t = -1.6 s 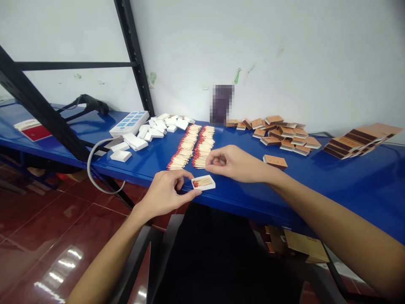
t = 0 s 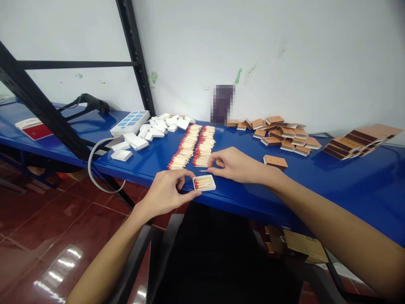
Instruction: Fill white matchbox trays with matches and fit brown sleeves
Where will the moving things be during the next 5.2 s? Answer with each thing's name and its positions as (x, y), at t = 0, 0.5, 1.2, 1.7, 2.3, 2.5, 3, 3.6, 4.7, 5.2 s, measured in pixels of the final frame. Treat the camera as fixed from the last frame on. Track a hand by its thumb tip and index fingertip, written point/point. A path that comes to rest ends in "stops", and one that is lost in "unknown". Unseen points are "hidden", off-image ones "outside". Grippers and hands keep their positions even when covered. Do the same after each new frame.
few red-tipped matches: hidden hidden (200, 165) (201, 173) hidden hidden hidden hidden hidden hidden
few red-tipped matches: hidden hidden hidden hidden (200, 168) (200, 167) (202, 169) (201, 170) (202, 180) hidden
right hand: (211, 170)/(212, 172) (208, 171)/(211, 176) (207, 167)/(208, 172) (208, 174)/(213, 179) (204, 168)/(204, 170) (204, 168)/(204, 170) (206, 166)/(209, 170) (207, 170)/(209, 174) (200, 180)/(206, 180) (205, 181)/(203, 184)

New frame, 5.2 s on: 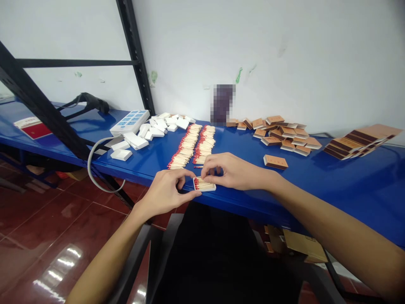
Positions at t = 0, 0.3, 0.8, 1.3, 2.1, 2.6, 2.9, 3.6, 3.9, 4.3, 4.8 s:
few red-tipped matches: hidden (199, 167) (202, 169) (201, 177) hidden hidden hidden hidden hidden hidden hidden
few red-tipped matches: hidden hidden hidden hidden (202, 164) (203, 170) (203, 172) hidden hidden hidden hidden
right hand: (205, 181)/(203, 183) (205, 171)/(202, 175) (208, 168)/(212, 170) (209, 181)/(214, 184) (206, 164)/(208, 168) (210, 169)/(212, 171) (209, 171)/(212, 173) (209, 167)/(210, 168) (207, 167)/(209, 170) (206, 165)/(206, 168) (206, 166)/(204, 167)

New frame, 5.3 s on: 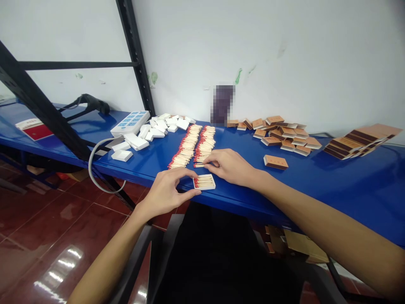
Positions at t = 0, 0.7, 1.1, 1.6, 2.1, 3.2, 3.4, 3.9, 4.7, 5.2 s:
small bunch of red-tipped matches: (200, 165) (204, 169) (211, 168) (210, 170) (212, 170) (205, 175) (211, 171) (203, 175) (212, 172) (203, 175)
right hand: (207, 165)/(207, 170) (210, 171)/(211, 173) (219, 171)/(221, 172) (218, 173)/(220, 176) (221, 174)/(223, 176) (212, 179)/(213, 181) (216, 171)/(217, 174) (205, 181)/(211, 184) (221, 173)/(223, 175) (206, 176)/(211, 179)

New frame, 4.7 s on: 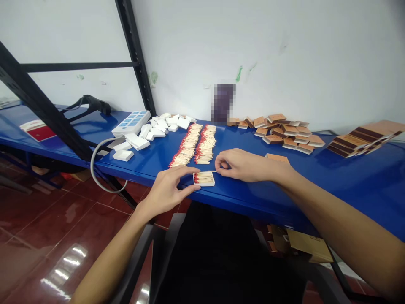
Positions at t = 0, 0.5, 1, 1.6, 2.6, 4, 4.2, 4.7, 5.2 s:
brown matchbox sleeve: (277, 158) (277, 158) (277, 158) (265, 174) (233, 171) (227, 174) stops
small bunch of red-tipped matches: (212, 171) (203, 174) hidden hidden hidden hidden hidden hidden hidden
left hand: (200, 186)/(200, 173) (201, 185)/(200, 176) (200, 185)/(198, 177) (199, 182)/(197, 176) (201, 185)/(201, 173) (204, 181)/(211, 174) (201, 178)/(210, 174) (207, 179)/(211, 175) (205, 174)/(209, 164)
right hand: (222, 172)/(224, 175) (207, 176)/(212, 179) (202, 171)/(209, 174) (270, 182)/(260, 171) (233, 179)/(228, 171) (216, 178)/(209, 184) (220, 183)/(208, 184) (210, 179)/(208, 184) (210, 179)/(204, 182)

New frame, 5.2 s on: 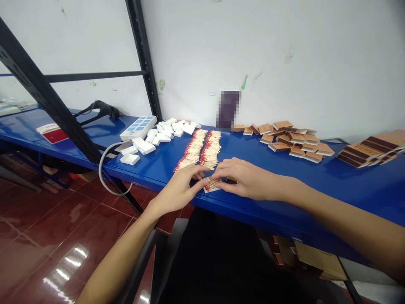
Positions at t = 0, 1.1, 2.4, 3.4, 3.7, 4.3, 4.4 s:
brown matchbox sleeve: (232, 181) hidden (233, 184) (214, 195) (224, 197) (375, 141) (375, 140)
left hand: (210, 181)/(214, 170) (209, 182)/(211, 175) (209, 190)/(216, 186) (214, 217)/(217, 178) (214, 219)/(216, 180) (212, 199)/(212, 185) (212, 197)/(212, 186)
right hand: (215, 186)/(209, 188) (217, 189)/(208, 189) (236, 192)/(231, 181) (220, 203)/(210, 195) (229, 207)/(220, 197) (362, 138)/(360, 138) (359, 142)/(356, 143)

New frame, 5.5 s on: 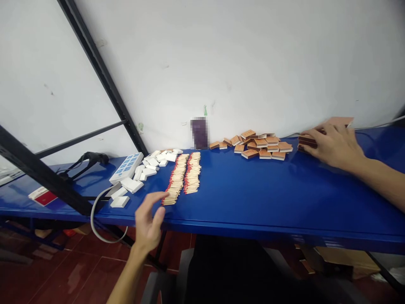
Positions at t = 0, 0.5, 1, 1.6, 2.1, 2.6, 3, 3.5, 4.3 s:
empty white matchbox tray: hidden (138, 184) (141, 181) (184, 209) (190, 215) (190, 214) (190, 212) stops
brown matchbox sleeve: (250, 154) (250, 153) (246, 160) (240, 169) stops
left hand: (161, 205)/(167, 194) (145, 186)/(145, 180) (141, 180)/(139, 174) (184, 203)/(183, 200) (196, 212)/(193, 206) (195, 220)/(191, 202) (192, 218)/(192, 207) (193, 217)/(189, 201) (191, 217)/(193, 210)
right hand: (299, 145)/(303, 134) (253, 157)/(248, 153) (231, 178)/(223, 175) (198, 192)/(199, 193) (200, 193)/(200, 195) (199, 196)/(197, 196) (201, 195)/(204, 198) (202, 196)/(205, 198) (199, 192)/(196, 194)

